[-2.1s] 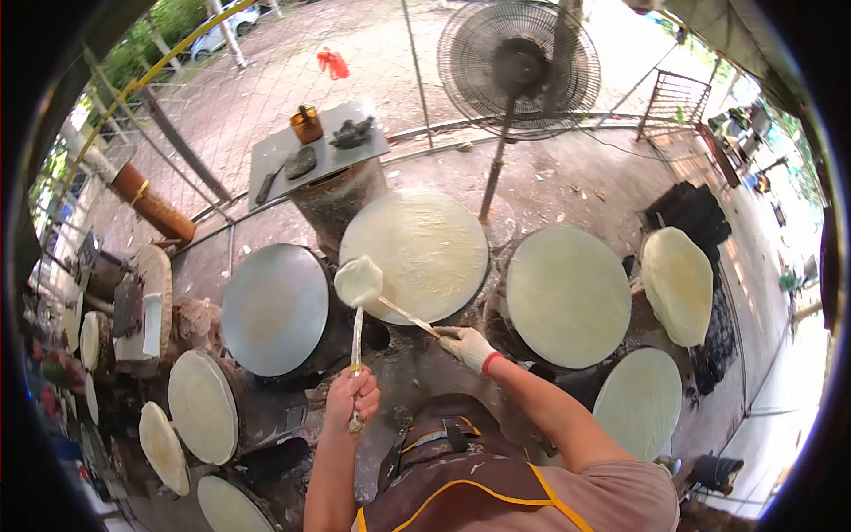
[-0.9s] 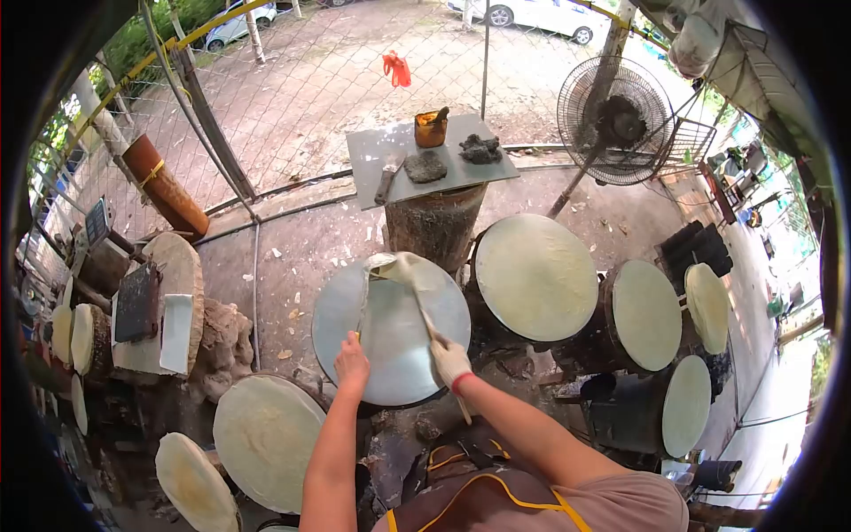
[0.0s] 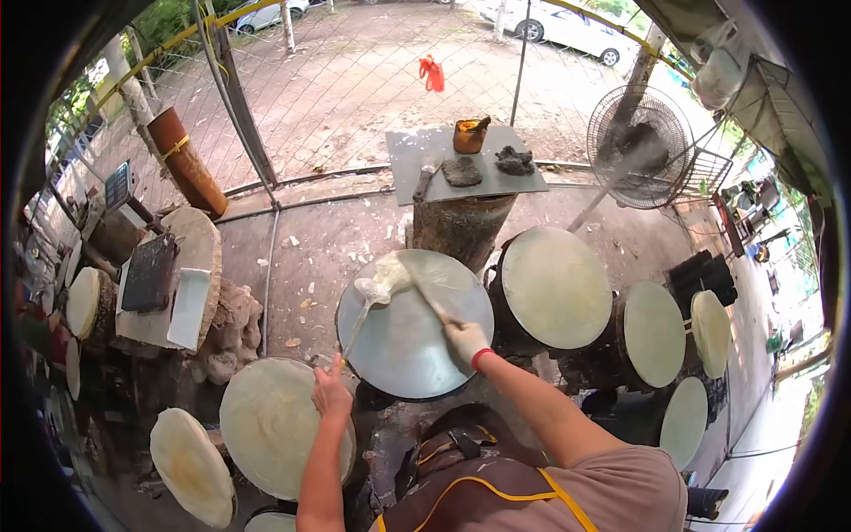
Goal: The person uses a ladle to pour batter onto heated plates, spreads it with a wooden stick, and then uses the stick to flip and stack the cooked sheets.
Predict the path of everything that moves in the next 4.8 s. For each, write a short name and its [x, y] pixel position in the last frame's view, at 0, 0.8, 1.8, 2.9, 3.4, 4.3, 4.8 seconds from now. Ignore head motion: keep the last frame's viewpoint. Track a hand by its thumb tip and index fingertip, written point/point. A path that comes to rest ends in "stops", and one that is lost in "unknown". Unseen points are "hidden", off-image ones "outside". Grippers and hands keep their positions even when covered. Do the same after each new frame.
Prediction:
long-handled metal ladle: [358, 326] [337, 380] [391, 491] outside outside [453, 506] [494, 462]
flat wooden spreading stick: [437, 309] [411, 325] [444, 282] [411, 409] [428, 425] [497, 368] [494, 366]
left hand: [338, 382]/[336, 355] [373, 435]/[353, 422] [439, 488]/[430, 487] outside outside [483, 525]/[481, 517] [525, 491]/[519, 484]
right hand: [447, 325]/[448, 320] [437, 325]/[432, 329] [463, 284]/[459, 290] [416, 425]/[413, 420] [421, 441]/[418, 435] [514, 389]/[509, 386] [521, 376]/[516, 373]

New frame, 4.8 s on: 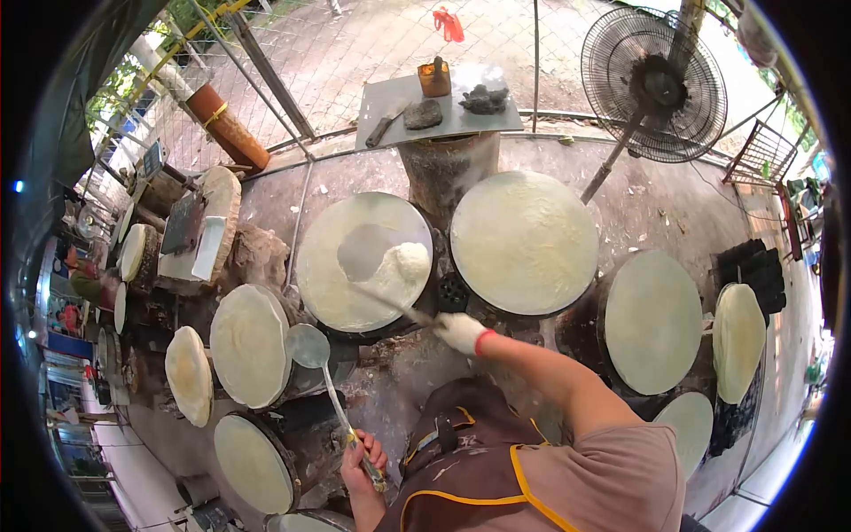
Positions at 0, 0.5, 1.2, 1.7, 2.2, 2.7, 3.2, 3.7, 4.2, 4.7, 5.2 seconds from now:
long-handled metal ladle: [335, 399] [313, 389] [304, 389] [309, 391] [328, 390] [346, 397] [334, 349] [336, 330] [307, 386] [272, 516] outside
flat wooden spreading stick: [410, 313] [405, 240] [402, 324] [381, 271] [384, 238] [384, 272] [422, 282] [377, 312] [387, 302] [294, 379] [223, 418]
left hand: [356, 444]/[360, 435] [331, 435]/[335, 428] [318, 428]/[317, 421] [323, 429]/[323, 422] [342, 422]/[343, 417] [361, 425]/[363, 427] [356, 374]/[353, 377] [355, 348]/[355, 353] [321, 413]/[326, 417] [288, 524]/[290, 525] outside
right hand: [438, 330]/[440, 326] [408, 248]/[412, 242] [423, 347]/[426, 335] [390, 288]/[395, 282] [400, 248]/[403, 245] [409, 273]/[406, 269] [438, 300]/[435, 294] [401, 332]/[398, 326] [407, 313]/[405, 316] [315, 407]/[321, 405] [230, 428]/[235, 418]

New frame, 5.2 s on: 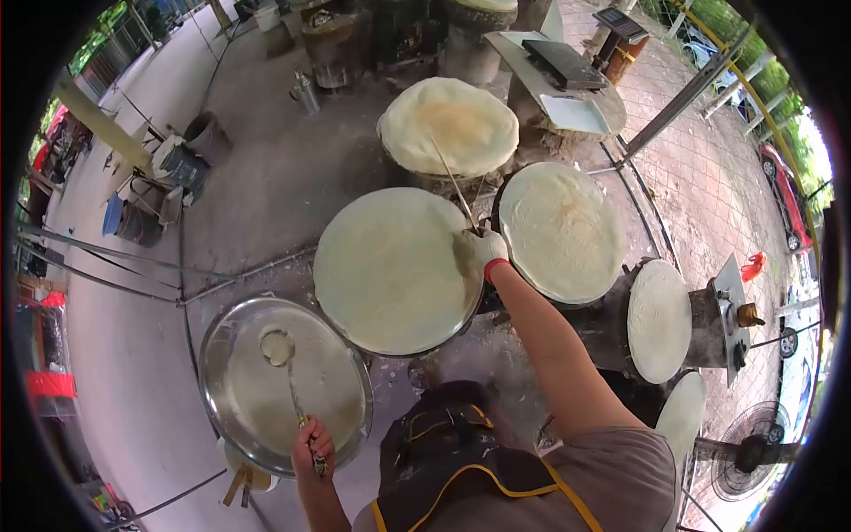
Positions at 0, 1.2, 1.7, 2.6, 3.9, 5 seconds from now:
long-handled metal ladle: [294, 396] [297, 395] [290, 385] [287, 393] [427, 351] [335, 400]
flat wooden spreading stick: [468, 213] [500, 286] [505, 257] [446, 173] [629, 240] [476, 19]
thin round pale crepe: [396, 270] [396, 270] [396, 270] [402, 257] [558, 232] [479, 67]
thin round pale crepe: [561, 231] [561, 231] [561, 231] [561, 231] hidden [498, 75]
left hand: [307, 420]/[308, 423] [309, 419]/[309, 422] [300, 408]/[303, 410] [300, 415]/[301, 421] [429, 379]/[436, 380] [351, 414]/[354, 421]
right hand: [466, 233]/[472, 230] [484, 305]/[491, 293] [500, 284]/[505, 278] [448, 216]/[451, 214] [620, 251]/[618, 254] [522, 38]/[520, 32]

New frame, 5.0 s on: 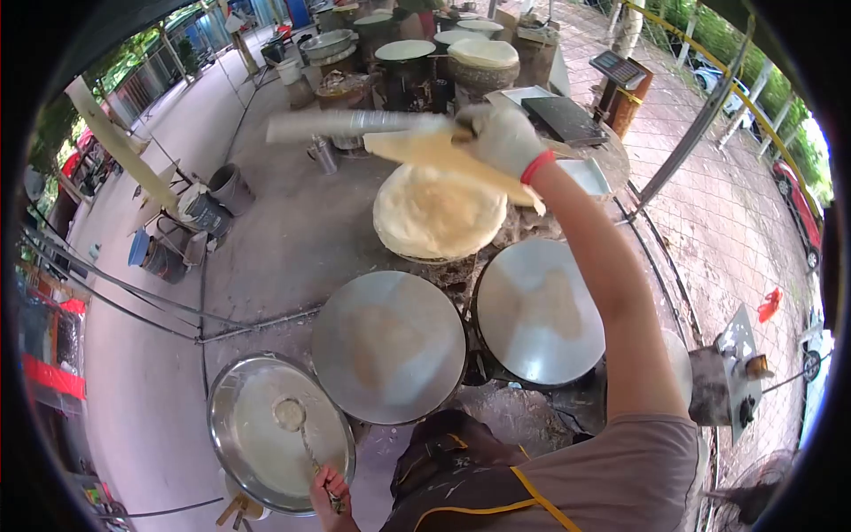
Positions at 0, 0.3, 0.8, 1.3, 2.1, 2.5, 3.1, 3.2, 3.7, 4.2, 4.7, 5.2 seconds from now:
long-handled metal ladle: [310, 455] [304, 459] [283, 464] [272, 481] [146, 445] [258, 487] [581, 395] [604, 366] [570, 300] [539, 267] [516, 273] [490, 295]
flat wooden spreading stick: [412, 125] [422, 235] [366, 281] [302, 435] [189, 442] [293, 448] [558, 428] [584, 388] [600, 354] [596, 339] [572, 310] [590, 310]
thin round pale crepe: [445, 157] [438, 195] [439, 206] stops
thin round pale crepe: [459, 168] [439, 199] hidden hidden hidden hidden hidden hidden hidden hidden hidden hidden
left hand: [323, 468]/[324, 474] [321, 472]/[322, 486] [294, 490]/[301, 492] [287, 498]/[288, 499] [175, 477]/[174, 475] [278, 512]/[275, 514] [559, 440]/[550, 444] [586, 415]/[578, 414] [548, 331]/[548, 320] [514, 294]/[513, 283] [463, 304]/[482, 281] [441, 335]/[458, 310]
right hand: [459, 139]/[462, 130] [446, 234]/[445, 231] [391, 303]/[391, 287] [318, 447]/[321, 439] [197, 456]/[198, 448] [310, 467]/[310, 454] [573, 453]/[571, 435] [587, 422]/[587, 406] [593, 376]/[596, 369] [590, 353]/[590, 349] [575, 330]/[569, 327] [589, 323]/[585, 320]

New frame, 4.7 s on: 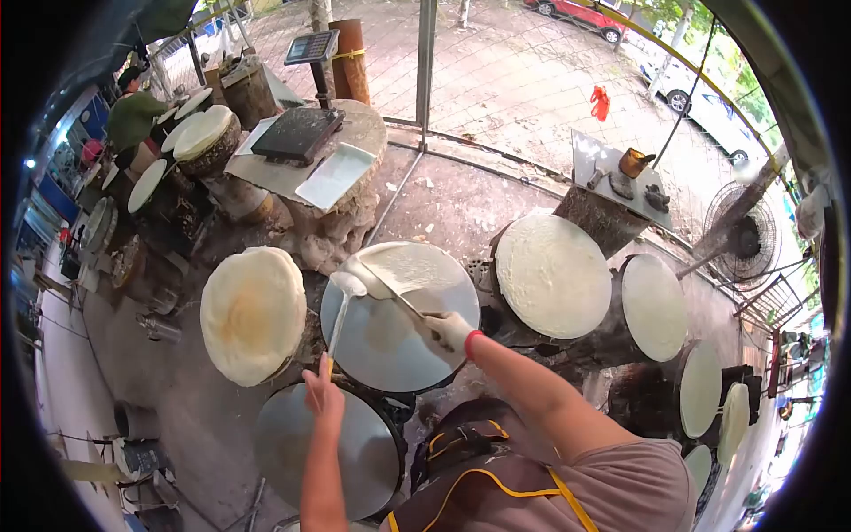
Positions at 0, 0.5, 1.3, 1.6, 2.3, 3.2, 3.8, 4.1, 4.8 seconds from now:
long-handled metal ladle: [339, 323] [336, 362] [337, 403] [347, 411] [427, 420] [351, 477] outside outside [458, 506]
flat wooden spreading stick: [410, 306] [427, 287] [393, 318] [399, 299] [432, 280] [403, 420] [431, 394] [449, 386] [482, 332]
left hand: [327, 387]/[321, 357] [335, 426]/[325, 398] [383, 433]/[382, 434] [397, 435]/[394, 437] [471, 456]/[459, 458] [404, 518]/[402, 513] outside outside outside/[496, 518]
right hand: [427, 320]/[423, 319] [436, 299]/[432, 297] [425, 317]/[422, 323] [415, 288]/[416, 297] [443, 280]/[439, 284] [421, 434]/[416, 427] [426, 414]/[425, 410] [449, 403]/[449, 399] [497, 349]/[495, 349]

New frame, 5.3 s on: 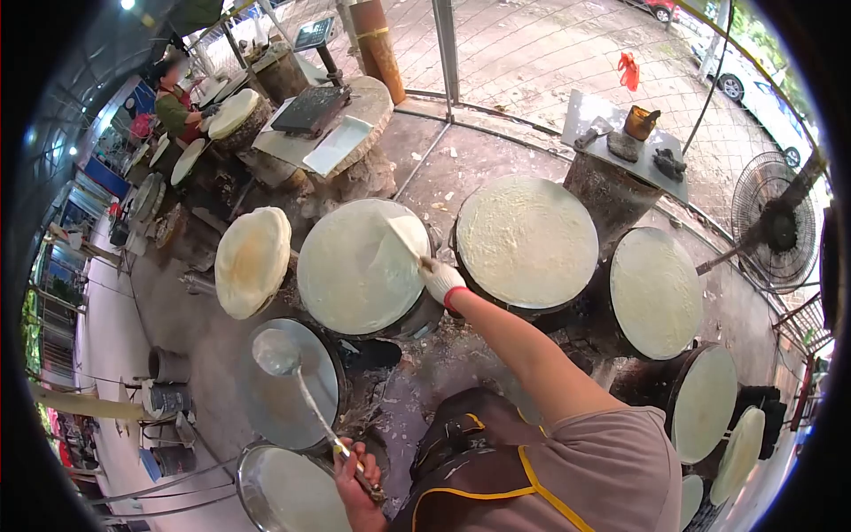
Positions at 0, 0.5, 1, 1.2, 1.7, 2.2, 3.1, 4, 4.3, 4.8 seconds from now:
long-handled metal ladle: [312, 406] [354, 403] [371, 392] [358, 380] [344, 330] [318, 401] [252, 418] [244, 385] [241, 393] [241, 422]
flat wooden spreading stick: [415, 253] [422, 277] [397, 271] [402, 266] [393, 307] [303, 313] [320, 349] [275, 377] [271, 381] [281, 371]
left hand: [349, 454]/[346, 443] [365, 442]/[367, 435] [375, 420]/[384, 417] [368, 408]/[369, 406] [355, 349]/[360, 353] [334, 424]/[337, 425] [288, 450]/[287, 444] [259, 417]/[252, 410] [256, 433]/[242, 416] [255, 464]/[242, 446]
right hand: [421, 271]/[423, 266] [428, 287]/[429, 280] [413, 283]/[412, 279] [412, 273]/[411, 270] [417, 326]/[412, 321] [359, 337]/[344, 307] [339, 367]/[335, 352] [289, 397]/[294, 391] [285, 395]/[291, 387] [288, 383]/[293, 376]

